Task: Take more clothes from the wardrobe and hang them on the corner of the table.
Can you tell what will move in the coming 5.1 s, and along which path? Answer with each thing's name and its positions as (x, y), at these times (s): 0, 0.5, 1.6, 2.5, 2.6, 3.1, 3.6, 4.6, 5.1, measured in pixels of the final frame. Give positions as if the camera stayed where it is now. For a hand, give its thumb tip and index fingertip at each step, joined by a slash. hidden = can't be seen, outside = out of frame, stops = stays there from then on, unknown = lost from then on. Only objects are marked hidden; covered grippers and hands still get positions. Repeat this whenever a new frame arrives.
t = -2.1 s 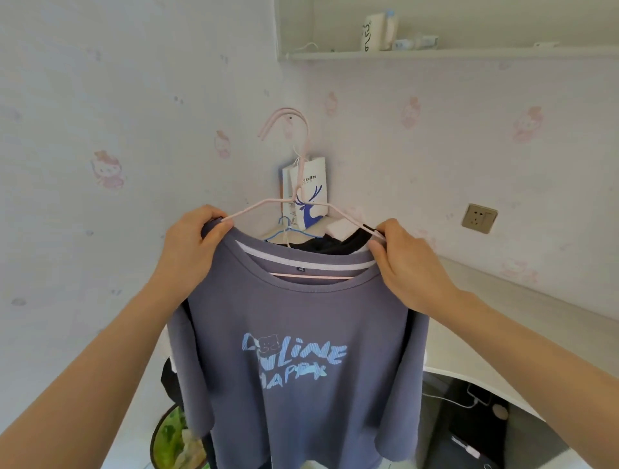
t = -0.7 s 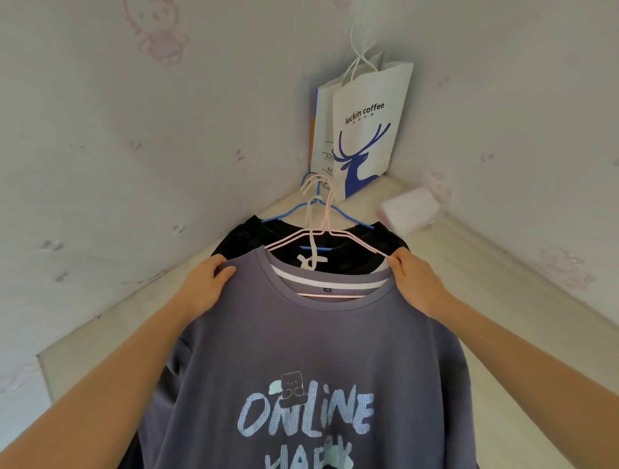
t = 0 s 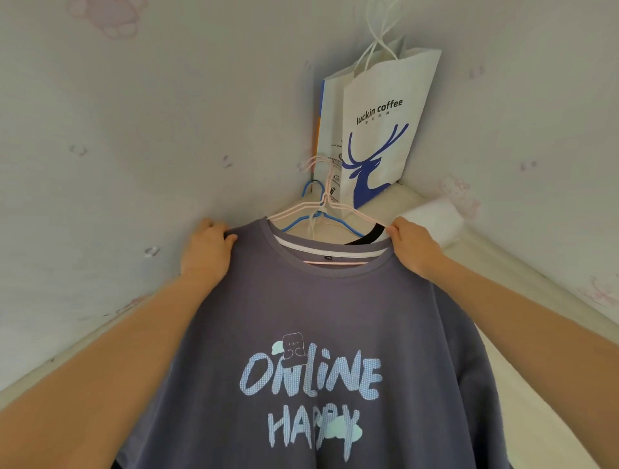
purple printed T-shirt on pink hangers: (314, 363) (315, 362) (300, 398) (300, 398) (300, 398) (300, 398) (300, 398) hidden hidden
left hand: (229, 235)/(221, 240) (288, 291)/(287, 260) (291, 331)/(287, 301) outside outside outside unknown
right hand: (391, 224)/(394, 240) (384, 224)/(387, 240) (377, 327)/(384, 295) outside outside unknown

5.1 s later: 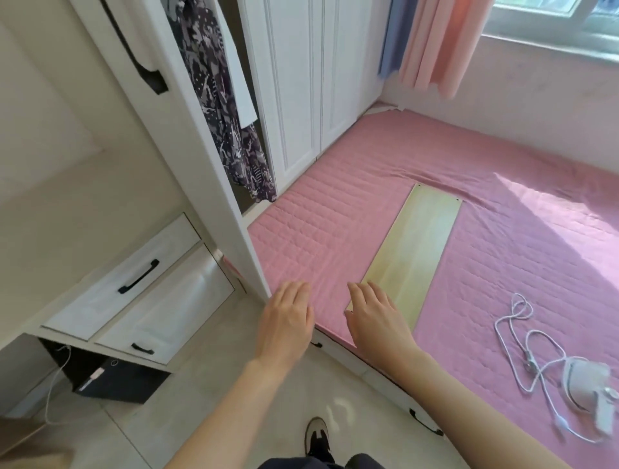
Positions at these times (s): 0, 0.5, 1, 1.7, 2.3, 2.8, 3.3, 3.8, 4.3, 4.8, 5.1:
camouflage jacket with grey lining on pink hanger: (221, 102) (221, 102) (221, 102) (221, 102) (221, 102) (193, 23) (185, 20) outside (201, 25) (241, 70) (263, 94)
white shirt on lavender hanger: (237, 68) (237, 68) (237, 68) (237, 68) (237, 68) (220, 54) (214, 42) (212, 22) (230, 49) (264, 89) (290, 109)
left hand: (308, 307)/(307, 288) (300, 214)/(297, 198) (271, 117)/(265, 104) (209, 3)/outside outside outside outside outside outside outside outside
right hand: (348, 317)/(355, 289) (330, 216)/(332, 196) (304, 123)/(301, 104) outside outside outside outside outside outside outside outside

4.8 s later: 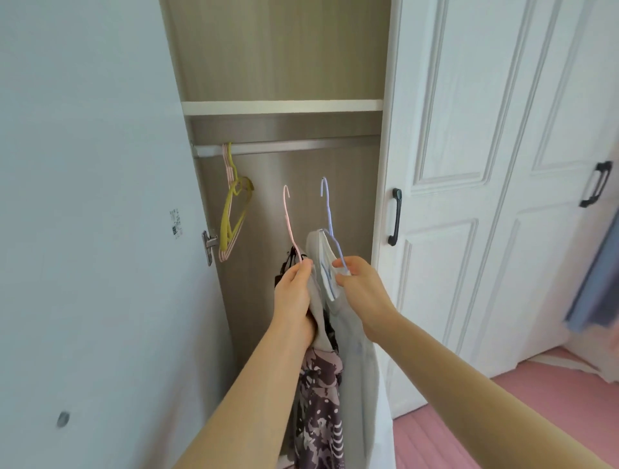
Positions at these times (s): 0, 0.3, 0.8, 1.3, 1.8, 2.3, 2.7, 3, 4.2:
camouflage jacket with grey lining on pink hanger: (315, 377) (311, 461) outside hidden hidden hidden hidden hidden hidden
white shirt on lavender hanger: (360, 367) (372, 455) outside hidden hidden hidden hidden hidden hidden
left hand: (312, 264)/(318, 264) (310, 314)/(315, 305) outside outside unknown
right hand: (343, 276)/(331, 261) (346, 331)/(335, 312) outside unknown

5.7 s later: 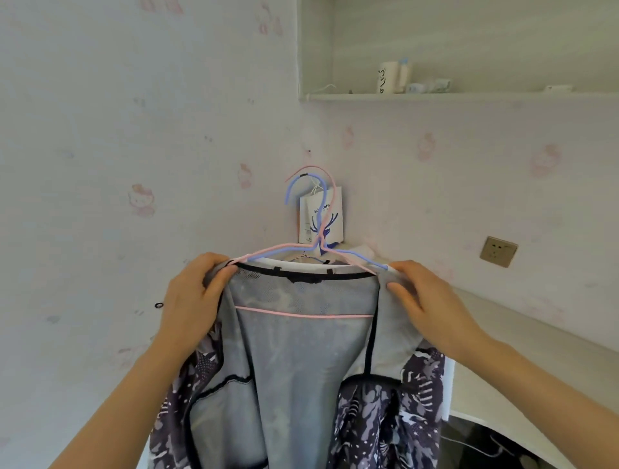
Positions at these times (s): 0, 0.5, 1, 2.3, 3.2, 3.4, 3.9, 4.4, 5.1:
camouflage jacket with grey lining on pink hanger: (300, 377) (300, 308) (304, 309) (314, 335) (313, 344) (310, 343) (297, 356) stops
white shirt on lavender hanger: (448, 387) (386, 271) (366, 243) (367, 278) (375, 291) (376, 291) (331, 459) stops
left hand: (231, 266)/(235, 268) (238, 198)/(242, 199) (263, 227)/(261, 231) (278, 255)/(274, 260) (281, 271)/(278, 269) (284, 269)/(277, 263) (291, 289)/(288, 280) (288, 356)/(289, 342) (314, 436)/(322, 420)
right hand: (390, 284)/(386, 271) (364, 196)/(361, 198) (342, 224)/(341, 224) (332, 252)/(333, 254) (330, 255)/(334, 259) (331, 258)/(334, 257) (331, 286)/(332, 275) (330, 367)/(337, 351) (361, 459)/(375, 436)

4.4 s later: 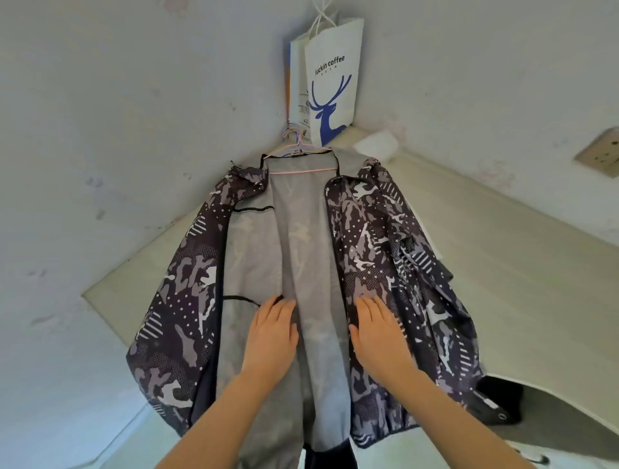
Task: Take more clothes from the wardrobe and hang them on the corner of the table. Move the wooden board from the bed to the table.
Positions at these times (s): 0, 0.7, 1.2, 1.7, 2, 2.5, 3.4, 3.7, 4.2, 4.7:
left hand: (293, 326)/(292, 304) outside/(364, 464) outside unknown
right hand: (354, 336)/(362, 310) outside outside unknown

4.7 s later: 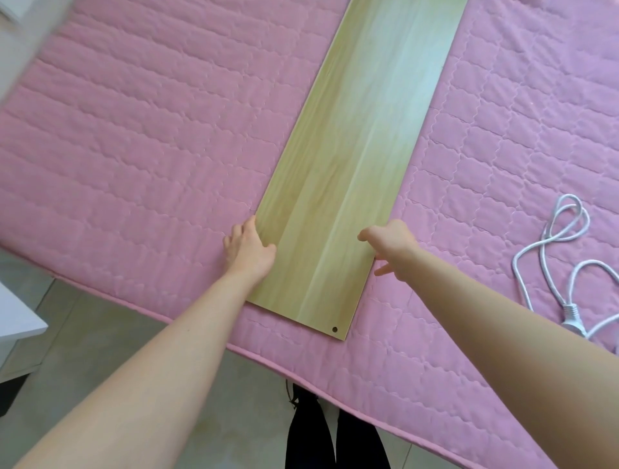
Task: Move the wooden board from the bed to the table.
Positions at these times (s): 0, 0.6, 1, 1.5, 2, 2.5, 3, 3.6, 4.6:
long wooden board: (355, 155) (329, 211) (325, 216) (318, 237) (290, 293) (290, 293) (312, 319) (333, 334) outside
left hand: (267, 243)/(248, 215) (235, 307)/(214, 293) (260, 247)/(242, 232) (262, 238)/(242, 218) (223, 297)/(222, 283) (227, 307)/(219, 297) (275, 352)/(265, 336) (317, 419)/(310, 401) unknown
right hand: (361, 235)/(372, 240) (342, 333)/(347, 310) (367, 257)/(367, 258) (348, 246)/(357, 245) (319, 316)/(333, 312) (327, 274)/(315, 245) (324, 291)/(284, 282) (379, 314)/(348, 332) unknown

